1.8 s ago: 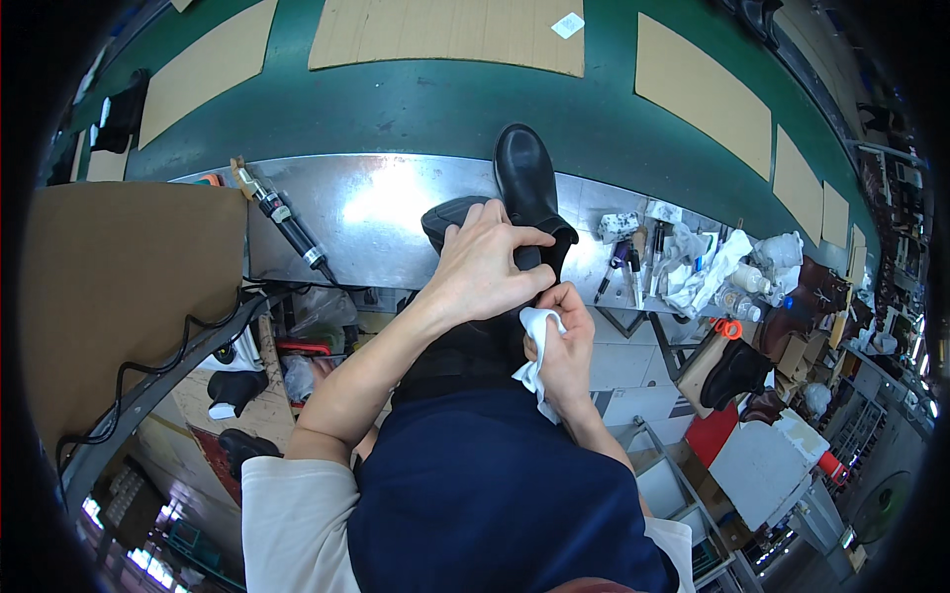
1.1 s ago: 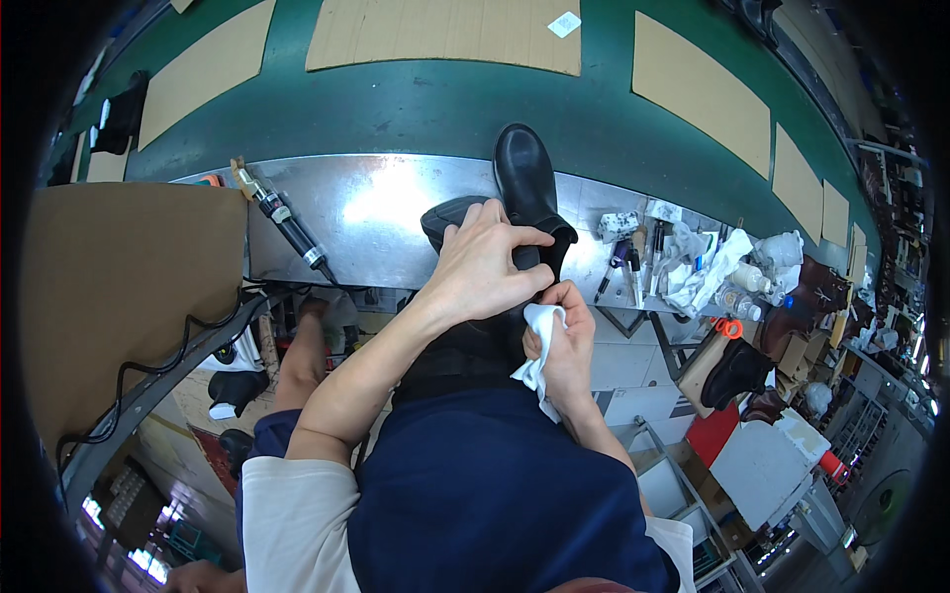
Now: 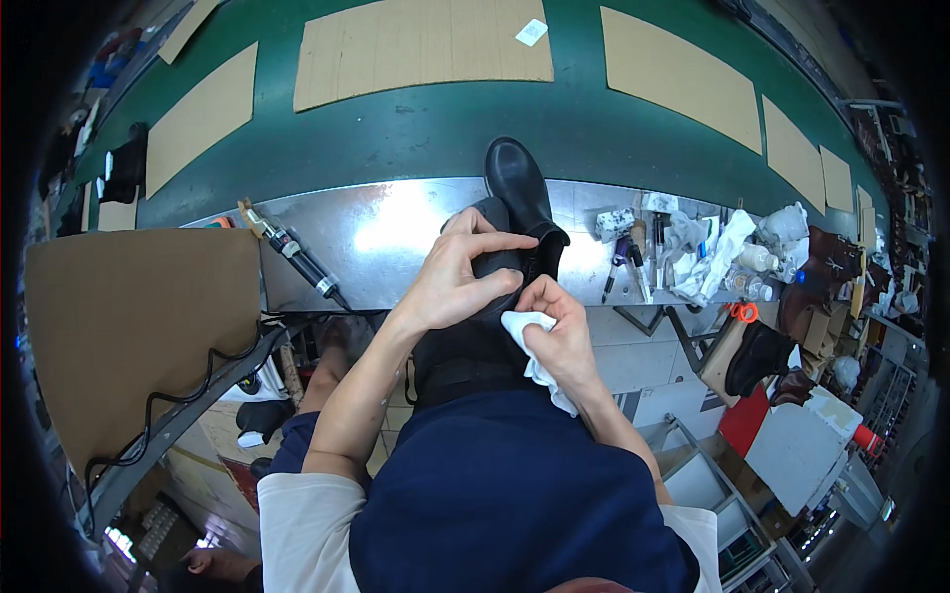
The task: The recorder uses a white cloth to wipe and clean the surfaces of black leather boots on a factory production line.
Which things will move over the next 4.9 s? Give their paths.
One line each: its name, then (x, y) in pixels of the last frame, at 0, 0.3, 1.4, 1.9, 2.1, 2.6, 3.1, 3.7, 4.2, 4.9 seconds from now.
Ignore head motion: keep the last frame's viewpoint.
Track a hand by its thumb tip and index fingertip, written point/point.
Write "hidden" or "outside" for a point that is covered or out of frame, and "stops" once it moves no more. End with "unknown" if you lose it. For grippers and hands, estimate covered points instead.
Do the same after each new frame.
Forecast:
black leather ankle boot: (487, 282) (487, 283) (514, 291) (521, 284) (508, 296) (498, 284) (491, 279) stops
white wiping cloth: (533, 347) (530, 346) (735, 325) (733, 337) (730, 330) (543, 344) (533, 352) stops
left hand: (510, 285)/(528, 243) (511, 287)/(529, 246) (490, 268)/(496, 215) (499, 234)/(485, 209) (503, 239)/(487, 212) (522, 248)/(500, 212) (516, 253)/(498, 211) stops
right hand: (520, 322)/(524, 310) (520, 322)/(526, 315) (758, 298)/(756, 290) (761, 297)/(758, 292) (742, 286)/(756, 267) (528, 313)/(533, 307) (526, 317)/(529, 314) stops

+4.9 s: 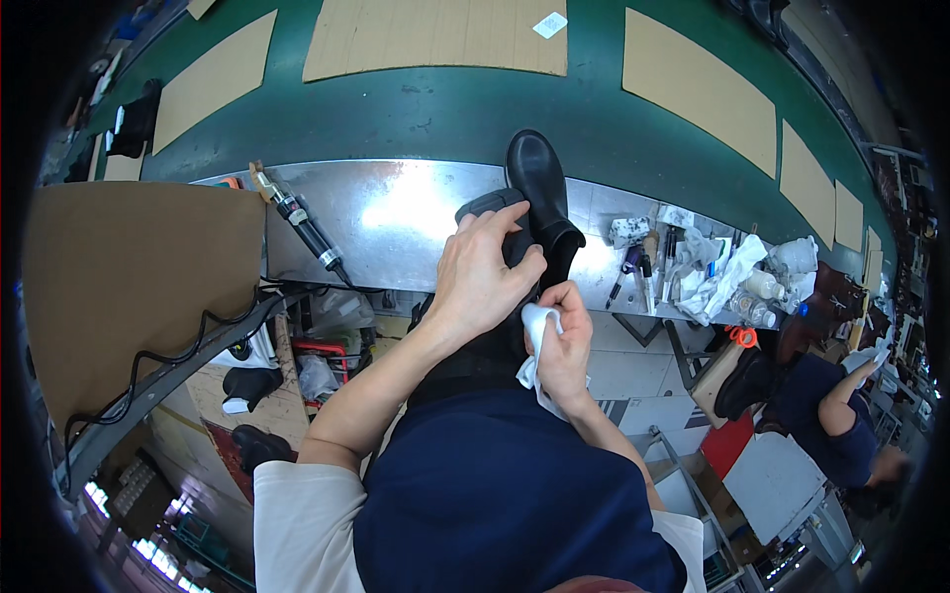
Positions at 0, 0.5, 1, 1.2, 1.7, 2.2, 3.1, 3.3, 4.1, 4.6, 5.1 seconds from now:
black leather ankle boot: (505, 270) (511, 252) (488, 283) (507, 262) (509, 285) (509, 286) (506, 271) stops
white wiping cloth: (536, 345) (533, 344) (520, 319) (523, 305) (679, 347) (705, 336) (543, 345) (537, 342) stops
small clear plastic bottle: (753, 310) (753, 310) (753, 310) (753, 310) (753, 310) (737, 327) (750, 313) stops
left hand: (532, 252)/(519, 206) (531, 252)/(520, 208) (517, 249)/(504, 211) (516, 237)/(507, 201) (501, 234)/(495, 190) (496, 233)/(489, 187) (525, 244)/(497, 193) (529, 245)/(497, 194) unknown
right hand: (534, 318)/(536, 313) (532, 314)/(535, 311) (513, 306)/(518, 299) (511, 293)/(517, 287) (719, 324)/(724, 317) (717, 337)/(728, 328) (531, 316)/(533, 311) (527, 308)/(531, 307) stops

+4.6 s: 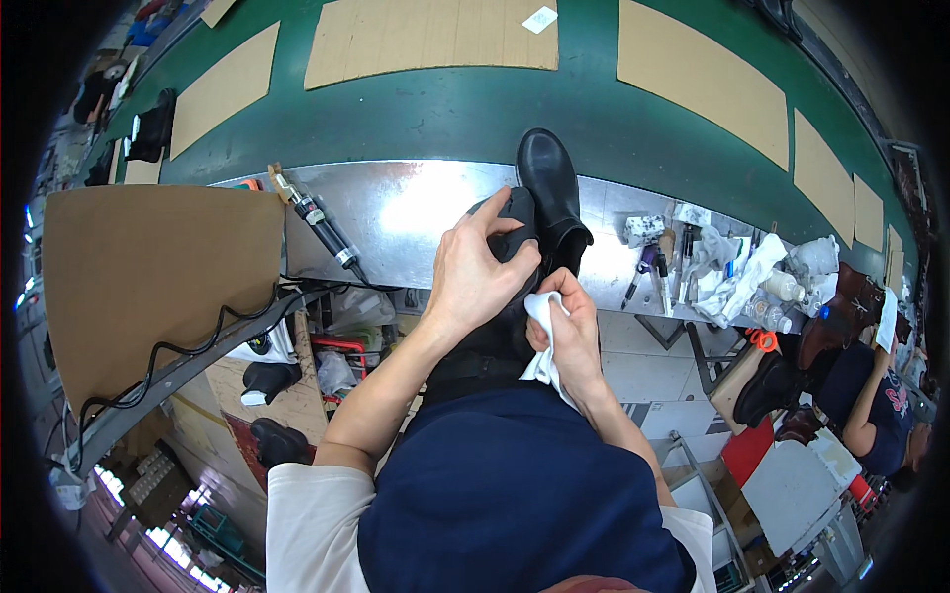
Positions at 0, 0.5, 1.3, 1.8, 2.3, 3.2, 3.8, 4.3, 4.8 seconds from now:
white wiping cloth: (540, 335) (537, 337) (540, 333) (535, 334) (531, 340) (526, 337) (523, 345) (525, 342) (534, 328)
left hand: (527, 246)/(500, 192) (524, 245)/(499, 192) (520, 248)/(496, 194) (517, 247)/(494, 194) (514, 248)/(489, 195) (511, 249)/(490, 194) stops

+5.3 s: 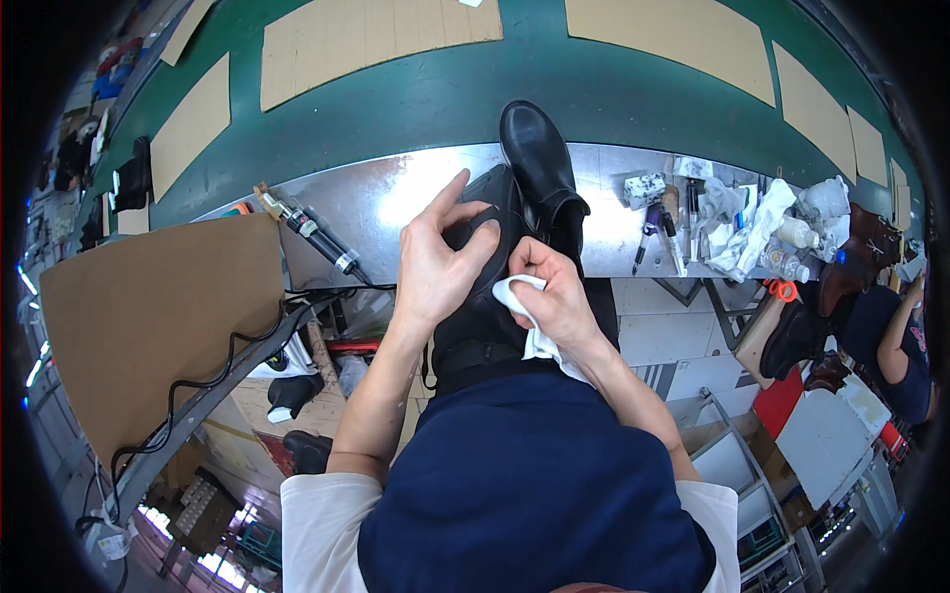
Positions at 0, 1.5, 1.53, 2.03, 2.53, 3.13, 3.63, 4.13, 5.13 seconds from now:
white wiping cloth: (527, 314) (523, 313) (522, 317) (521, 313) (518, 314) (547, 282) (704, 329) (772, 299) (544, 304)
left hand: (488, 229)/(462, 181) (486, 224)/(461, 172) (486, 224)/(461, 172) (489, 223)/(462, 173) (488, 225)/(459, 175) (484, 217)/(458, 168) (464, 192)/(438, 155) (449, 184)/(441, 145) (494, 216)/(461, 171)
right hand: (510, 286)/(518, 280) (505, 288)/(518, 285) (506, 288)/(518, 286) (509, 286)/(518, 285) (508, 286)/(519, 285) (553, 229)/(551, 228) (754, 308)/(751, 308) (798, 278)/(796, 265) (527, 286)/(526, 275)

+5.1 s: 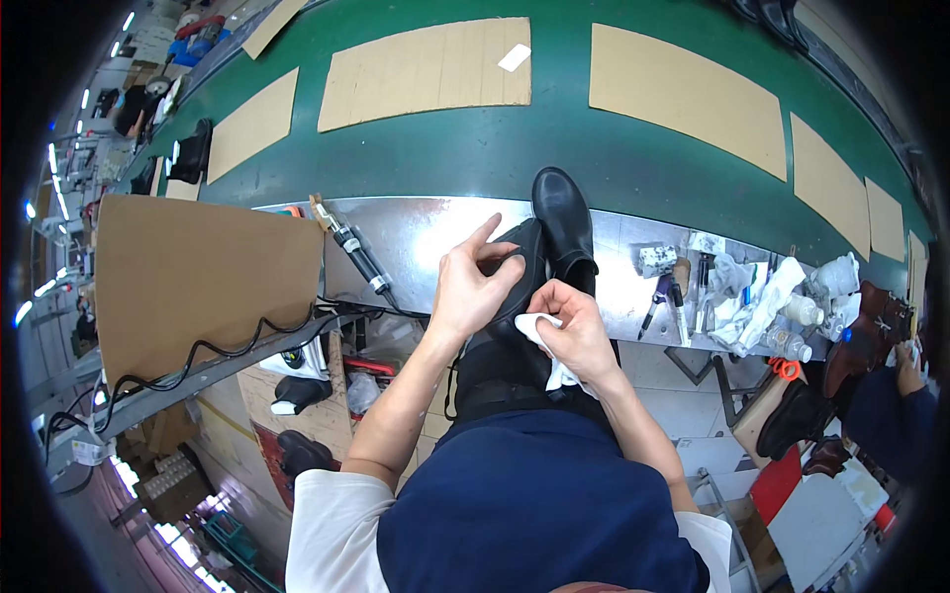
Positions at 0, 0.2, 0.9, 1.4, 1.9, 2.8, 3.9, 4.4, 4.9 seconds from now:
white wiping cloth: (545, 344) (533, 346) (519, 342) (522, 339) (518, 343) (518, 337) (517, 335) (516, 335) (533, 336)
left hand: (514, 261)/(494, 220) (511, 263)/(493, 216) (495, 263)/(482, 216) (496, 263)/(481, 218) (496, 263)/(480, 223) (496, 264)/(480, 222) (495, 262)/(480, 222) stops
right hand: (533, 325)/(533, 316) (518, 326)/(528, 320) (508, 319)/(517, 318) (516, 309)/(522, 314) (512, 315)/(516, 317) (511, 314)/(517, 317) (512, 309)/(519, 312) (513, 304)/(519, 309) (527, 303)/(526, 300)

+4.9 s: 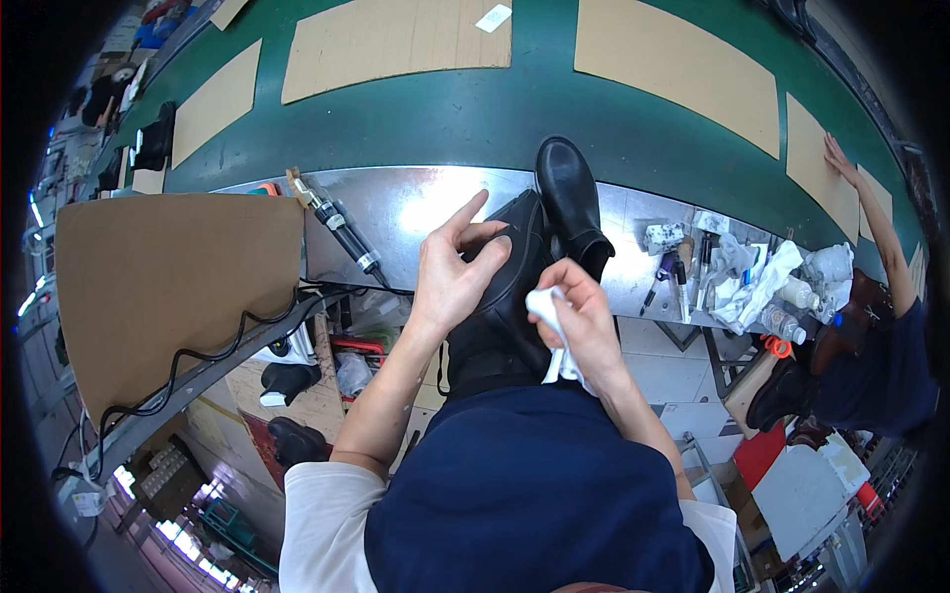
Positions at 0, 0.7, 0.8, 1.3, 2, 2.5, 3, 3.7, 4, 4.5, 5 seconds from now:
white wiping cloth: (552, 326) (535, 327) (540, 321) (542, 321) (539, 329) (541, 324) (538, 333) (544, 319) (559, 316) (556, 308) (555, 307)
left hand: (501, 244)/(480, 198) (510, 243)/(487, 197) (510, 244)/(487, 198) (510, 245)/(487, 199) (513, 244)/(492, 192) (514, 245)/(492, 192) (513, 245)/(491, 192) (513, 243)/(490, 197) (511, 241)/(488, 195) (519, 239)/(495, 192) (520, 238)/(496, 188)
right hand: (545, 290)/(544, 287) (523, 301)/(532, 306) (529, 293)/(536, 300) (532, 292)/(539, 298) (526, 306)/(537, 305) (530, 301)/(540, 301) (532, 295)/(541, 300) (540, 275)/(542, 284) (550, 284)/(555, 284) (548, 274)/(554, 279) (549, 268)/(555, 273)

